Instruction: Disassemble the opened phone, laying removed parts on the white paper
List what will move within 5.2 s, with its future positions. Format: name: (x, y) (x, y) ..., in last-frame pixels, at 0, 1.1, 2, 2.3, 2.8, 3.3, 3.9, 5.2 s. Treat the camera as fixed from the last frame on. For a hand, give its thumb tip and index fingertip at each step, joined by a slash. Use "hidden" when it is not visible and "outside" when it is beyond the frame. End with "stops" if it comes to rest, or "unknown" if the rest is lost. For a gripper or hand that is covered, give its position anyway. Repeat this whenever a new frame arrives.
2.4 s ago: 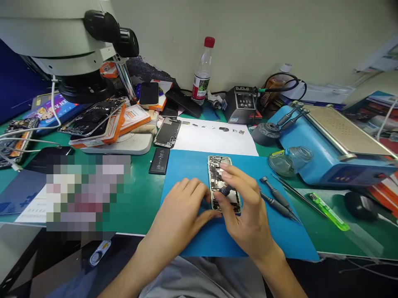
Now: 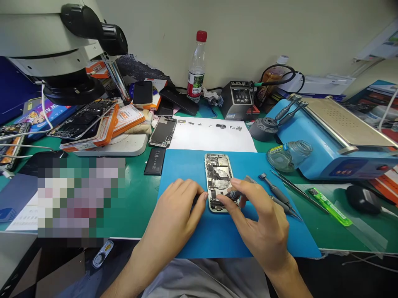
dark grey precision screwdriver: (233, 196) (236, 193) (241, 192) (304, 171) hidden hidden (294, 189) (294, 189)
dark grey precision screwdriver: (277, 192) (277, 192) (277, 192) (277, 192) (275, 190) (289, 183) (275, 200) (226, 198)
left hand: (204, 192)/(201, 205) (205, 193)/(203, 203) (208, 203)/(208, 208) (206, 197)/(209, 205) (205, 193)/(204, 205) stops
right hand: (223, 194)/(231, 180) (238, 200)/(242, 177) (235, 197)/(250, 173) (294, 175)/(301, 158) (270, 184)/(266, 182) (279, 183)/(273, 176) (269, 197)/(285, 175) (233, 205)/(232, 179)

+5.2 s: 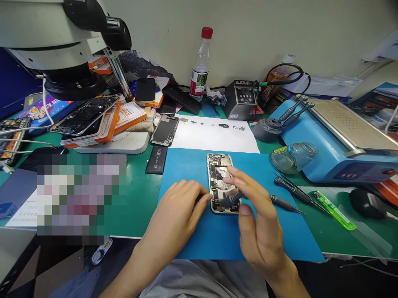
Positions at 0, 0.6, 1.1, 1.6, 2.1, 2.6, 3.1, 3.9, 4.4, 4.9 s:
dark grey precision screwdriver: (230, 199) (249, 195) (261, 203) (235, 203) (232, 202) (243, 215) (222, 203) (294, 195) (296, 205) (300, 213)
small dark metal phone bracket: hidden hidden hidden hidden hidden (219, 207) (196, 201) (191, 196) (191, 196) (188, 158)
left hand: (208, 194)/(207, 204) (212, 203)/(214, 208) (206, 194)/(209, 203) (206, 193)/(208, 204) (206, 194)/(208, 204) (205, 194)/(207, 203) (178, 186)/(179, 190) (186, 195)/(192, 195) (186, 198)/(191, 193) (190, 191)/(193, 189)
right hand: (236, 206)/(237, 180) (239, 198)/(259, 175) (234, 193)/(231, 183) (223, 198)/(219, 204) (222, 195)/(219, 205) (230, 205)/(219, 202) (204, 198)/(201, 204) (267, 180)/(256, 177) (265, 190)/(254, 183) (268, 195)/(253, 185)

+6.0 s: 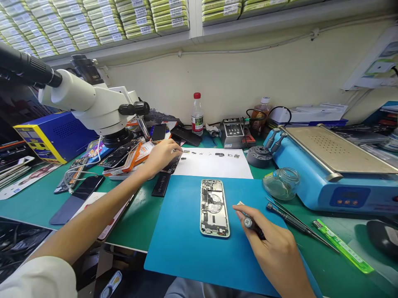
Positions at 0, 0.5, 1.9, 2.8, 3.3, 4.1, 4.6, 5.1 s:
dark grey precision screwdriver: (254, 227) (258, 219) (280, 218) (300, 230) (294, 226) (286, 219) stops
grey precision screwdriver with silver cap: (243, 215) (243, 215) (243, 215) (243, 215) (240, 202) (187, 197) (181, 197) (173, 202)
left hand: (182, 152)/(180, 149) (181, 189)/(182, 191) (192, 211)/(193, 213) (193, 214)/(195, 215) (192, 213)/(194, 216) (192, 212)/(194, 215) (194, 216)/(200, 214) (192, 215)/(193, 218)
right hand: (242, 217)/(232, 207) (247, 211)/(240, 201) (271, 204)/(280, 185) (272, 213)/(277, 199) (249, 201)/(251, 202) (212, 215)/(216, 195) (200, 216)/(200, 193) (203, 223)/(187, 202)

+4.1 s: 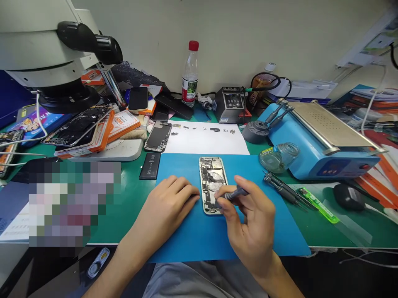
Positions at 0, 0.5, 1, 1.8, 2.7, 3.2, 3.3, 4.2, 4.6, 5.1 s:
grey precision screwdriver with silver cap: (233, 195) (215, 193) (204, 201) (219, 194) (216, 200) (210, 207) (212, 207) (231, 209) (229, 208) (228, 205)
left hand: (196, 195)/(197, 197) (199, 199)/(204, 195) (197, 198)/(197, 200) (204, 210)/(201, 209) (195, 196)/(197, 202) (192, 189)/(191, 197) (189, 187)/(188, 193) (166, 158)/(166, 162) (166, 157)/(169, 161) (162, 153)/(169, 158)
right hand: (227, 199)/(240, 179) (209, 200)/(219, 178) (216, 209)/(203, 191) (217, 200)/(227, 175) (211, 203)/(219, 184) (222, 207)/(213, 186) (219, 207)/(214, 184) (211, 207)/(214, 185) stops

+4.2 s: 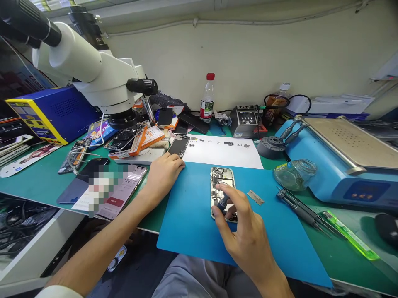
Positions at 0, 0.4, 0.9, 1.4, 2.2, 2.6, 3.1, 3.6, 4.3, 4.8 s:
grey precision screwdriver with silver cap: (223, 201) (223, 201) (223, 200) (221, 203) (232, 198) (238, 200) (233, 201) (229, 205) stops
left hand: (182, 165)/(182, 169) (182, 164)/(184, 168) (179, 161)/(185, 166) (196, 180)/(198, 178) (211, 211)/(211, 213) (206, 205)/(208, 211) (204, 200)/(204, 208) (204, 199)/(203, 208) (178, 162)/(178, 165) (183, 162)/(181, 166)
right hand: (215, 209)/(217, 188) (215, 206)/(217, 186) (216, 206)/(217, 186) (225, 209)/(218, 186) (227, 202)/(238, 179) (230, 207)/(239, 185) (227, 206)/(233, 184) (220, 206)/(223, 192) (226, 210)/(223, 190) (222, 209)/(226, 190)

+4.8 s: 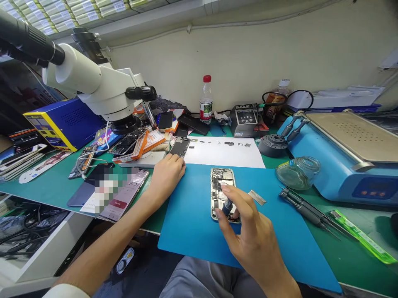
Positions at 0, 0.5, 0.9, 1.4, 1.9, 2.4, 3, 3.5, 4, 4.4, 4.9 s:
grey precision screwdriver with silver cap: (228, 206) (230, 207) (230, 207) (230, 206) (230, 205) (230, 205) (229, 205) (230, 205) (229, 205) (229, 203) (235, 199)
left hand: (183, 164)/(182, 168) (197, 152)/(195, 144) (202, 148)/(200, 141) unknown
right hand: (220, 209)/(221, 190) (222, 209)/(223, 189) (222, 208)/(223, 190) (222, 208)/(223, 190) (223, 208)/(223, 190) (222, 208)/(223, 190) (222, 208)/(224, 190) (222, 208)/(224, 189) (221, 208)/(223, 189) (234, 210)/(224, 185) (233, 202)/(240, 179)

